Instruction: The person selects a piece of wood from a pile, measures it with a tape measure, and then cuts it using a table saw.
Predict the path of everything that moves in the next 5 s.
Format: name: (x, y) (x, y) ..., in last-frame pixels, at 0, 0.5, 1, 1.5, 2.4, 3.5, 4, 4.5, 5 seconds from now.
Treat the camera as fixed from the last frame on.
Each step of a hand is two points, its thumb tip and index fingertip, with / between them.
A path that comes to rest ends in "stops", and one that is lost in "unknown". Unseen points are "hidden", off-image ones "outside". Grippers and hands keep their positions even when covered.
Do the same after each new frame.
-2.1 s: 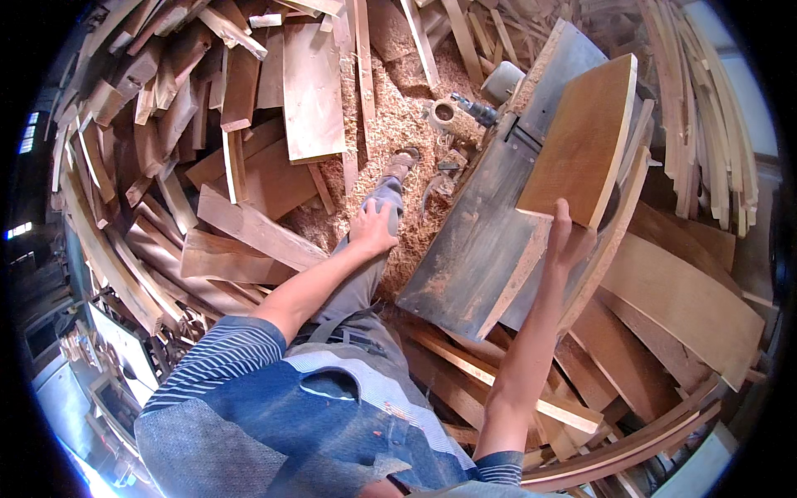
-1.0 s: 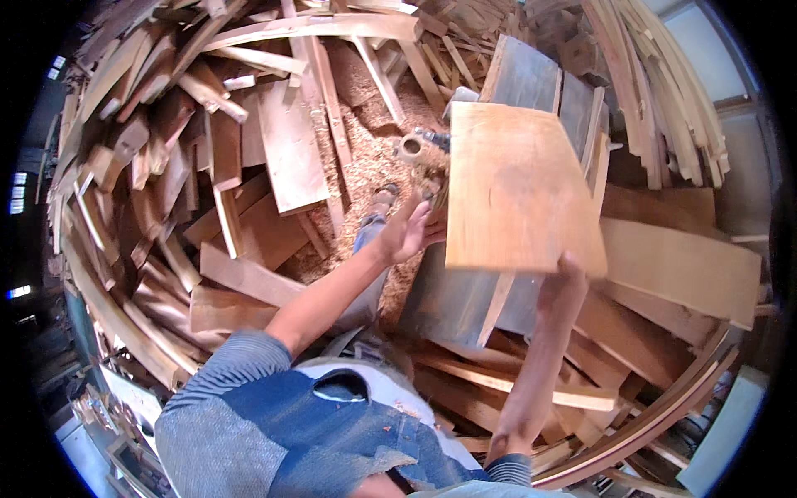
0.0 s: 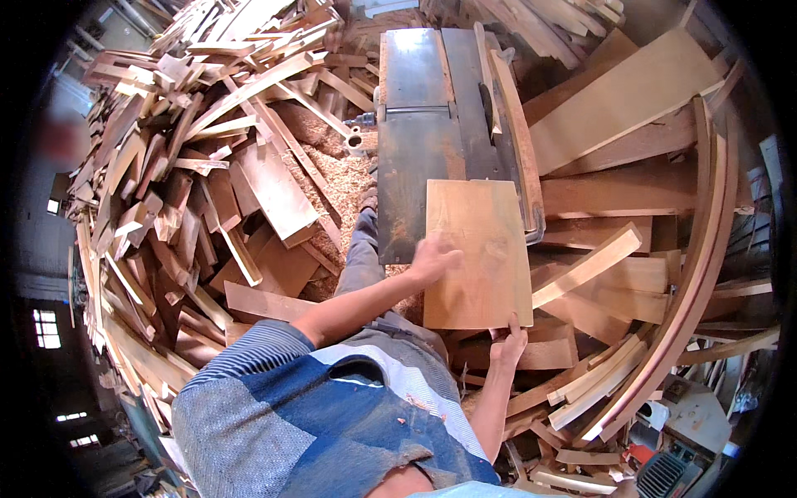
wide wooden board with a knot: (476, 254) (475, 238) (479, 219) (478, 215) (479, 199) (479, 188) (478, 183) (479, 177) (476, 169)
left hand: (462, 252)/(447, 233) (444, 235)/(431, 232) (451, 214)/(434, 206) (450, 207)/(434, 202) (450, 191)/(435, 185) (467, 240)/(470, 215) (484, 249)/(485, 223) (483, 242)/(485, 211) (482, 234)/(483, 201)
right hand: (510, 313)/(514, 305) (511, 296)/(506, 294) (517, 278)/(510, 277) (505, 280)/(492, 292) (507, 261)/(496, 274) (508, 250)/(497, 262) (508, 245)/(498, 257) (507, 238)/(498, 248) (507, 229)/(497, 240)

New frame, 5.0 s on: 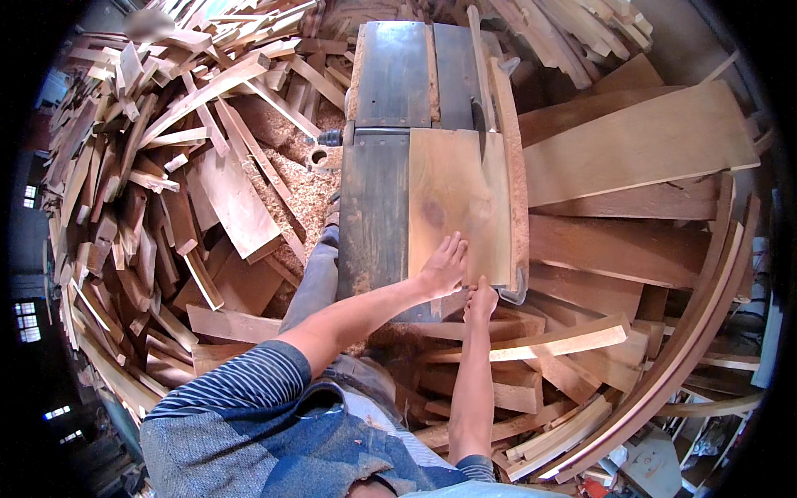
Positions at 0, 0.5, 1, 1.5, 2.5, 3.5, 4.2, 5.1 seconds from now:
wide wooden board with a knot: (458, 207) (457, 197) (457, 185) (455, 172) (451, 152) (446, 131) (444, 117) (436, 76)
narrow pale wood strip: hidden hidden hidden hidden (489, 148) (488, 124) (488, 111) (476, 87)
left hand: (458, 285)/(462, 250) (456, 274)/(462, 239) (456, 259)/(462, 226) (457, 244)/(460, 215) (459, 225)/(460, 198) (458, 200)/(460, 174) (457, 184)/(459, 158) (445, 126)/(446, 111)
right hand: (485, 275)/(473, 287) (485, 264)/(472, 277) (486, 251)/(473, 265) (486, 237)/(474, 250) (502, 231)/(509, 217) (509, 204)/(506, 179) (508, 190)/(505, 164) (507, 167)/(502, 146)

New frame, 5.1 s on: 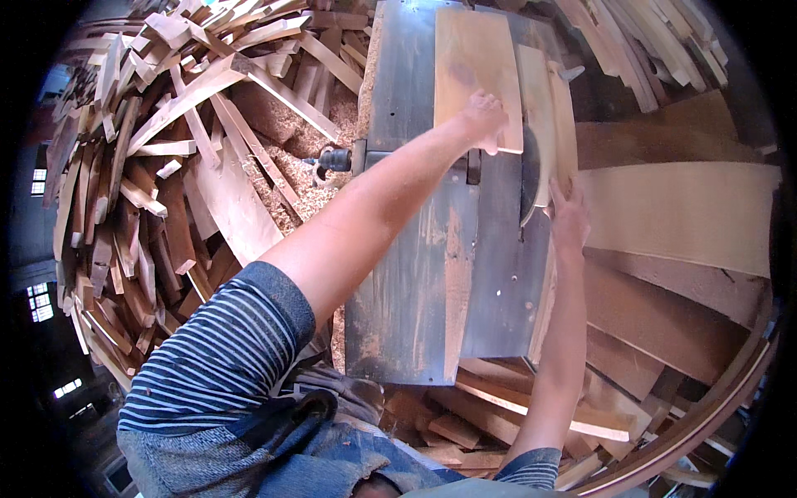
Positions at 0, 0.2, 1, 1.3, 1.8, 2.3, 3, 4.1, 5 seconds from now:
wide wooden board with a knot: (477, 78) (459, 43) (447, 29) (450, 29) (447, 24) (445, 53) (393, 330) (395, 320) (422, 387)
narrow pale wood strip: (537, 122) (537, 122) (512, 32) (522, 36) (684, 92) (451, 382) (476, 442) (561, 486) (551, 492)
left hand: (485, 148)/(486, 127) (463, 102)/(460, 83) (434, 87)/(417, 50) (438, 84)/(421, 53) (425, 57)/(412, 44) (409, 48)/(413, 41) (354, 382)/(357, 374) (356, 352)/(367, 346) (397, 427)/(408, 434)
right hand: (553, 207)/(552, 180) (556, 183)/(553, 158) (542, 70)/(550, 57) (539, 64)/(554, 58) (698, 232)/(719, 211) (450, 441)/(442, 407) (449, 458)/(474, 445) (535, 491)/(546, 491) (422, 439)/(419, 422)

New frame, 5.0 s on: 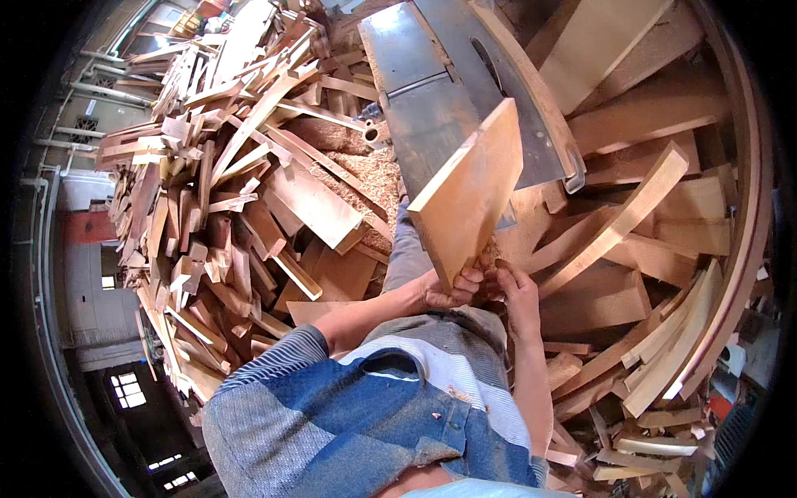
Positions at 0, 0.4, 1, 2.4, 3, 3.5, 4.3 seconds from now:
wide wooden board with a knot: (471, 193) (461, 220) (500, 236) (528, 169) (524, 155) (522, 144) (519, 133)
left hand: (470, 257)/(483, 261) (410, 204)/(451, 219) (478, 260)/(491, 263) (511, 166)/(490, 167) (504, 152)/(486, 153) (503, 144)/(485, 146) (500, 132)/(480, 135)
right hand: (501, 271)/(496, 263) (504, 283)/(487, 281) (517, 314)/(514, 303) (560, 238)/(550, 251) (557, 221)/(548, 236) (557, 210)/(549, 226) (554, 198)/(546, 214)

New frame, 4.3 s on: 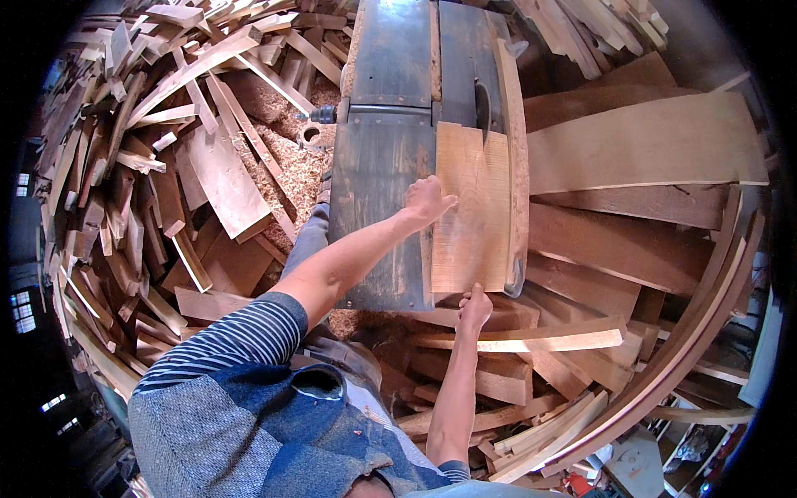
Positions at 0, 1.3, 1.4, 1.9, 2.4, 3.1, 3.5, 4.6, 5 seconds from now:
wide wooden board with a knot: (473, 208) (467, 189) (468, 186) (467, 172) (466, 159) (463, 147) (460, 140) (460, 111) (461, 102)
narrow wood strip: hidden hidden hidden hidden hidden (498, 151) (496, 143) (497, 114) (496, 107)
left hand: (455, 201)/(432, 193) (445, 212)/(438, 193) (445, 243)/(445, 217) (457, 250)/(464, 222) (457, 237)/(464, 207) (460, 225)/(466, 196) (460, 220)/(466, 188) (462, 186)/(465, 159) (462, 174)/(465, 150)
right hand: (479, 284)/(464, 296) (477, 260)/(462, 272) (476, 257)/(463, 269) (480, 244)/(466, 255) (481, 230)/(469, 241) (505, 232)/(510, 208) (505, 221)/(509, 194) (510, 187)/(510, 163) (508, 179)/(509, 150)

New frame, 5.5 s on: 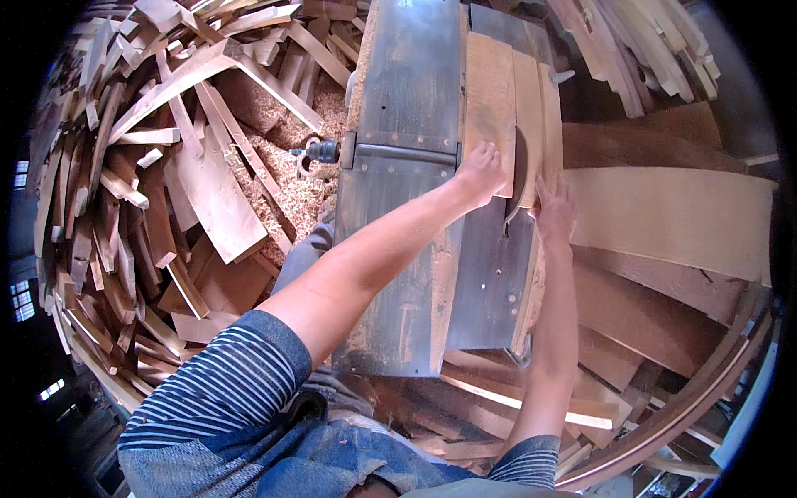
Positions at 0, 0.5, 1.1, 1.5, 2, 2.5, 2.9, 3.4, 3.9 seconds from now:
wide wooden board with a knot: (489, 112) (465, 32) (461, 29) (460, 26) (425, 69) (395, 373) (415, 390) (413, 405) (393, 402)
narrow wood strip: (529, 127) (524, 70) (525, 50) (555, 17) (533, 372) (481, 493) (519, 495) (529, 483) (536, 473)
left hand: (484, 191)/(489, 168) (436, 80)/(439, 73) (466, 84)/(450, 66) (462, 80)/(447, 63) (407, 103)/(412, 104) (339, 410)/(366, 373) (357, 419)/(373, 407) (372, 443)/(387, 416) (330, 428)/(378, 396)
right hand: (536, 209)/(540, 177) (546, 142)/(544, 110) (524, 74)/(542, 64) (598, 68)/(615, 66) (505, 429)/(513, 407) outside/(487, 471) outside/(492, 490) (504, 496)/(516, 493) (518, 488)/(528, 487)

